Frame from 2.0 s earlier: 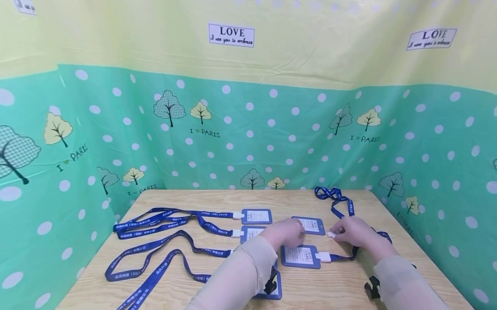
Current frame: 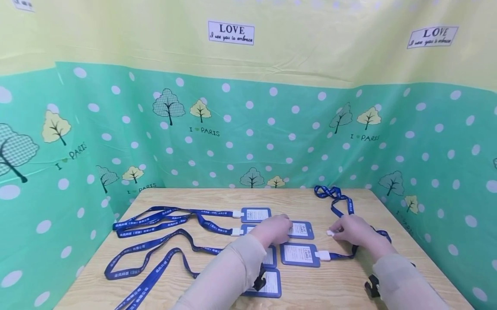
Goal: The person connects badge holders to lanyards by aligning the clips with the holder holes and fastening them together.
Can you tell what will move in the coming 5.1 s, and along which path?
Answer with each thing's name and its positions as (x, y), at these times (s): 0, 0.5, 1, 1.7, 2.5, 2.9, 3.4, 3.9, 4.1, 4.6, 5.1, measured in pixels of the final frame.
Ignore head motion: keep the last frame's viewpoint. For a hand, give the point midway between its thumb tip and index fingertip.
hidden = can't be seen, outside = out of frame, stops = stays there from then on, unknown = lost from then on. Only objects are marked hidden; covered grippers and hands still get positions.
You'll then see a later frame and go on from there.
right hand: (331, 237) (331, 237) (330, 238) (328, 238) (322, 238) (318, 238) stops

